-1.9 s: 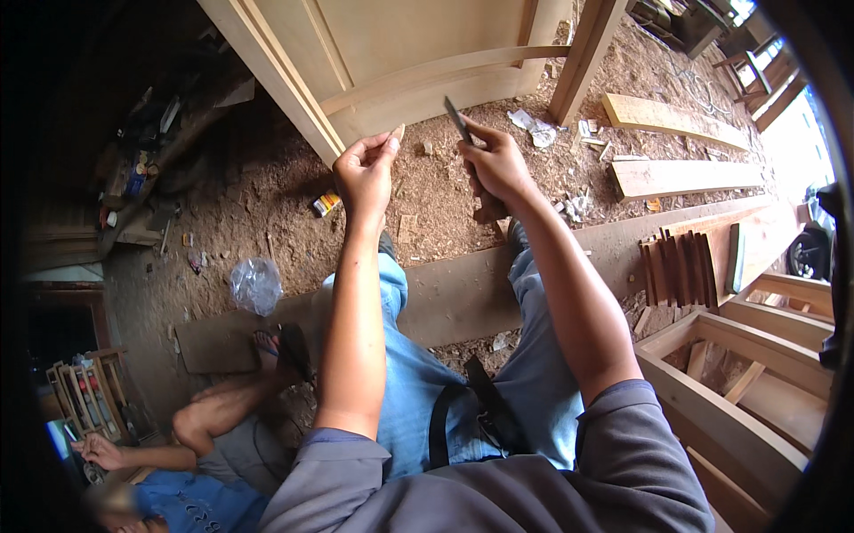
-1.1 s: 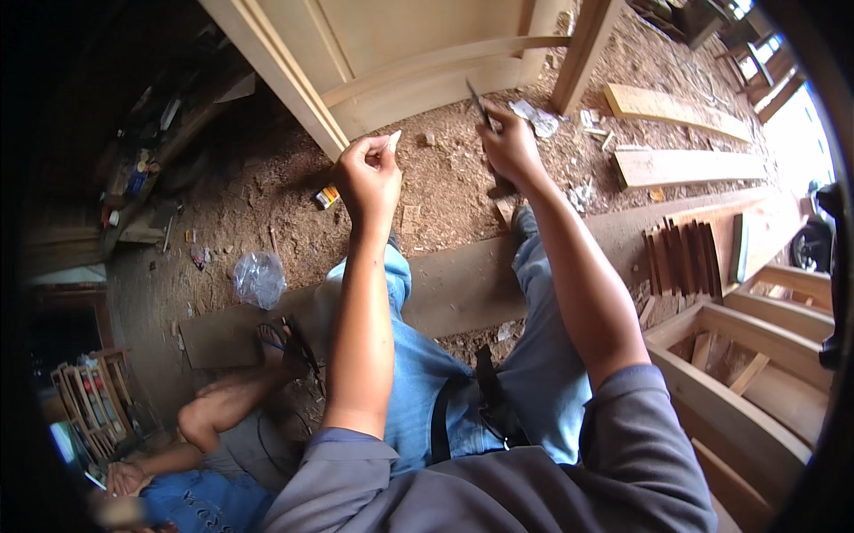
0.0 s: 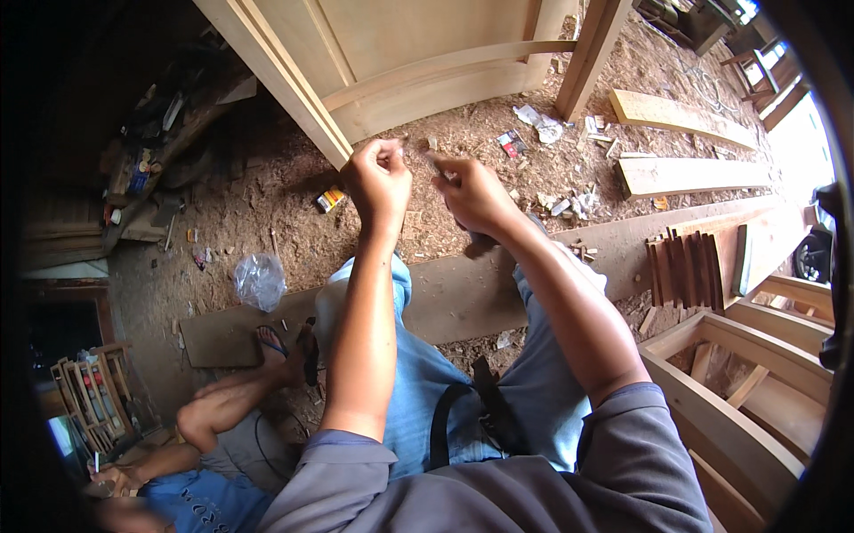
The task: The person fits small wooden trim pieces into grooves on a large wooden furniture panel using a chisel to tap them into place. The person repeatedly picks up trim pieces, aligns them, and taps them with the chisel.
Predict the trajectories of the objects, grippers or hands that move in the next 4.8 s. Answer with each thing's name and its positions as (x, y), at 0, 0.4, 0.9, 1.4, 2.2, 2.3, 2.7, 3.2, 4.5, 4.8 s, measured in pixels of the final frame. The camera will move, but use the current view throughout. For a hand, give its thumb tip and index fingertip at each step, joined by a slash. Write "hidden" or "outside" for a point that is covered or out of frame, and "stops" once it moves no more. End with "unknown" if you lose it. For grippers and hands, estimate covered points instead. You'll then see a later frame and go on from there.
chisel with dark wooden handle: (456, 195) (464, 160) (486, 139) (459, 156) (458, 150) (459, 150) (466, 144) (455, 152) (445, 171) (449, 177)
small pale wooden peg: (402, 144) (398, 127) (392, 127) (392, 133) (437, 149) (438, 149) (442, 143) (427, 137) (394, 124) (398, 130)
left hand: (401, 150)/(402, 144) (393, 135)/(392, 131) (389, 136)/(388, 133) (384, 134)/(387, 134) (432, 147)/(436, 146) (434, 148)/(439, 147) (436, 146)/(446, 146) (419, 136)/(432, 137) (389, 130)/(404, 138) (395, 138)/(394, 138)
right hand: (449, 171)/(446, 149) (455, 163)/(453, 138) (475, 137)/(481, 117) (445, 166)/(463, 121) (445, 148)/(449, 135) (446, 148)/(451, 133) (453, 141)/(462, 121) (442, 148)/(450, 114) (430, 178)/(424, 142) (434, 178)/(427, 141)

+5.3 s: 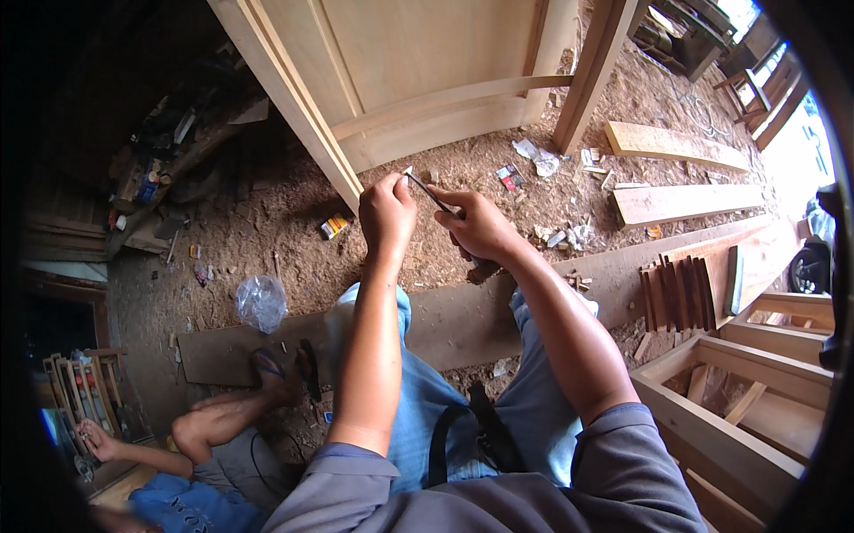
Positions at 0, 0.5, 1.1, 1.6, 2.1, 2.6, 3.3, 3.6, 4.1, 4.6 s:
chisel with dark wooden handle: (455, 216) (482, 185) (509, 166) (447, 216) (452, 221) (475, 198) (474, 189) (476, 185) (631, 230) (577, 384)
small pale wooden peg: (406, 175) (411, 173) (439, 190) (404, 175) (396, 171) (400, 171) (452, 184) (447, 195) (611, 220) (568, 373)
left hand: (403, 178)/(401, 181) (407, 177)/(406, 179) (433, 187)/(432, 189) (405, 181)/(406, 183) (392, 175)/(393, 178) (398, 176)/(403, 182) (444, 190)/(441, 186) (453, 198)/(451, 186) (415, 210)/(410, 196) (330, 353)/(316, 327)
right hand: (440, 217)/(432, 188) (472, 174)/(475, 151) (494, 155)/(503, 137) (441, 207)/(435, 180) (438, 215)/(429, 188) (462, 189)/(460, 164) (455, 185)/(457, 185) (452, 190)/(460, 180) (615, 226)/(622, 216) (576, 377)/(575, 378)

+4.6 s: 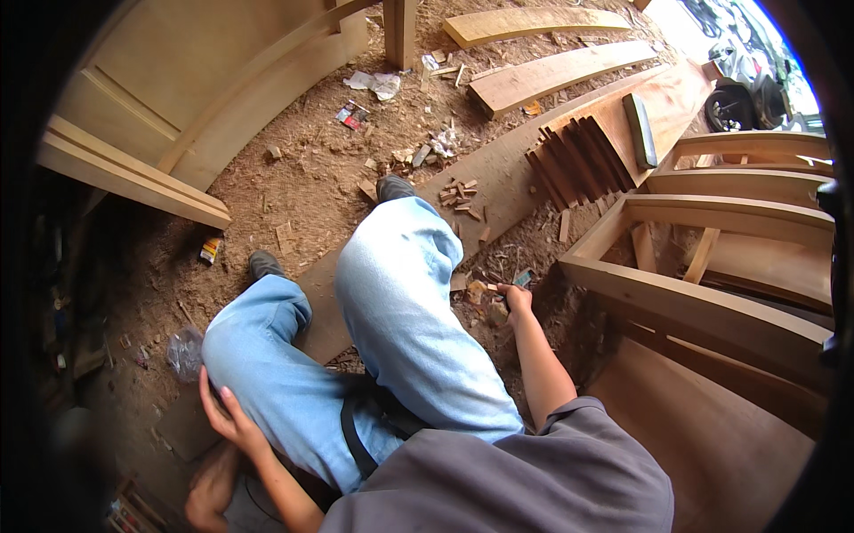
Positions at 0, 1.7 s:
chisel with dark wooden handle: (504, 293) (479, 254)
left hand: (222, 387)/(203, 368) (291, 448)/(274, 426)
right hand: (500, 287)/(500, 288) (473, 240)/(473, 243)

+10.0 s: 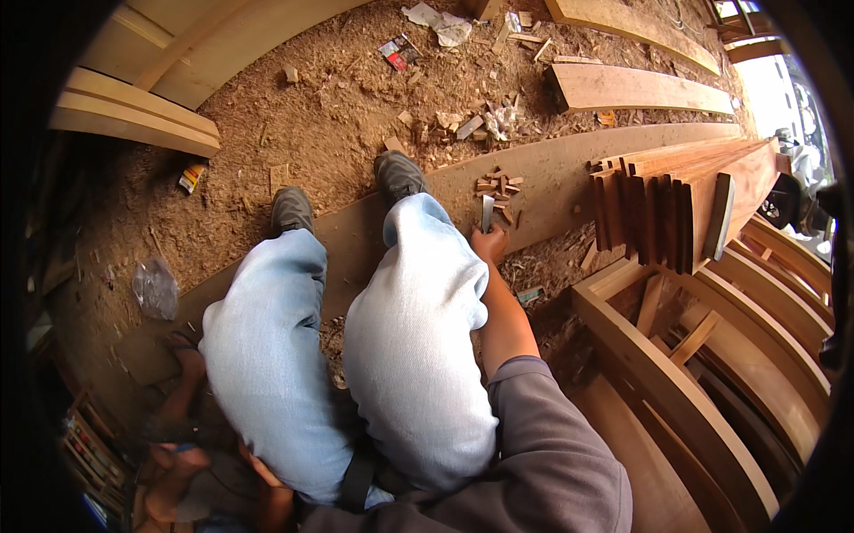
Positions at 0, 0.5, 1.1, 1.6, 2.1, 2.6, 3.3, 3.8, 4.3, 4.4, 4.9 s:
chisel with dark wooden handle: (486, 227) (504, 229) (512, 236) (518, 233) (514, 197) (519, 201) (574, 199) (325, 169) (320, 137) (315, 141) (337, 151)
small brown wooden peg: hidden hidden hidden hidden hidden hidden (529, 171) (282, 167) (255, 157) (249, 167) (261, 174)
left hand: (263, 467)/(244, 443) (271, 468)/(244, 452) (278, 461)/(248, 455) (272, 466)/(246, 454) (276, 466)/(251, 439) (274, 444)/(264, 403) (241, 366)/(196, 309) (274, 162)/(281, 146) (262, 167)/(262, 155) (263, 179)/(258, 165) (277, 190)/(263, 177)
right hand: (477, 230)/(487, 227) (497, 234)/(504, 229) (508, 242)/(514, 237) (512, 239)/(518, 233) (501, 200)/(513, 197) (503, 205)/(512, 208) (527, 196)/(549, 174) (270, 197)/(309, 162) (267, 159)/(291, 131) (261, 163)/(285, 133) (278, 159)/(299, 141)

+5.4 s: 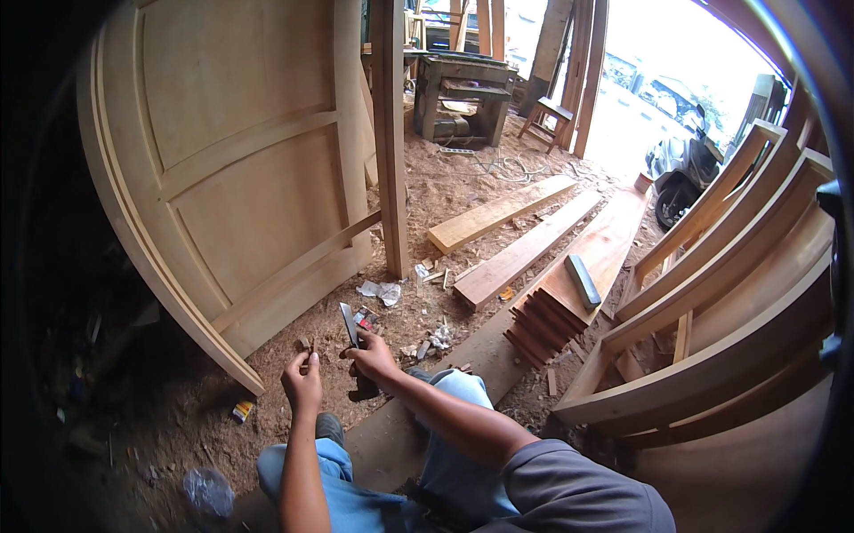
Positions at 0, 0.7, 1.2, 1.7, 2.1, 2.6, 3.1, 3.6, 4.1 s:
chisel with dark wooden handle: (358, 350) (355, 364) (344, 367) (369, 337) (338, 370) (355, 353) (336, 370) (338, 370) (365, 347)
left hand: (314, 355)/(312, 356) (301, 350)/(304, 348) (305, 345)/(308, 341) (299, 347)/(300, 345) (297, 349)/(299, 347) (299, 353)/(301, 352) (304, 349)/(303, 349) (297, 351)/(299, 350) (304, 353)/(306, 353)
right hand: (346, 352)/(348, 333) (335, 347)/(330, 327) (331, 357)/(323, 340) (356, 320)/(355, 304) (325, 364)/(316, 347) (338, 338)/(332, 322) (327, 354)/(324, 339) (325, 361)/(316, 346) (350, 326)/(349, 312)

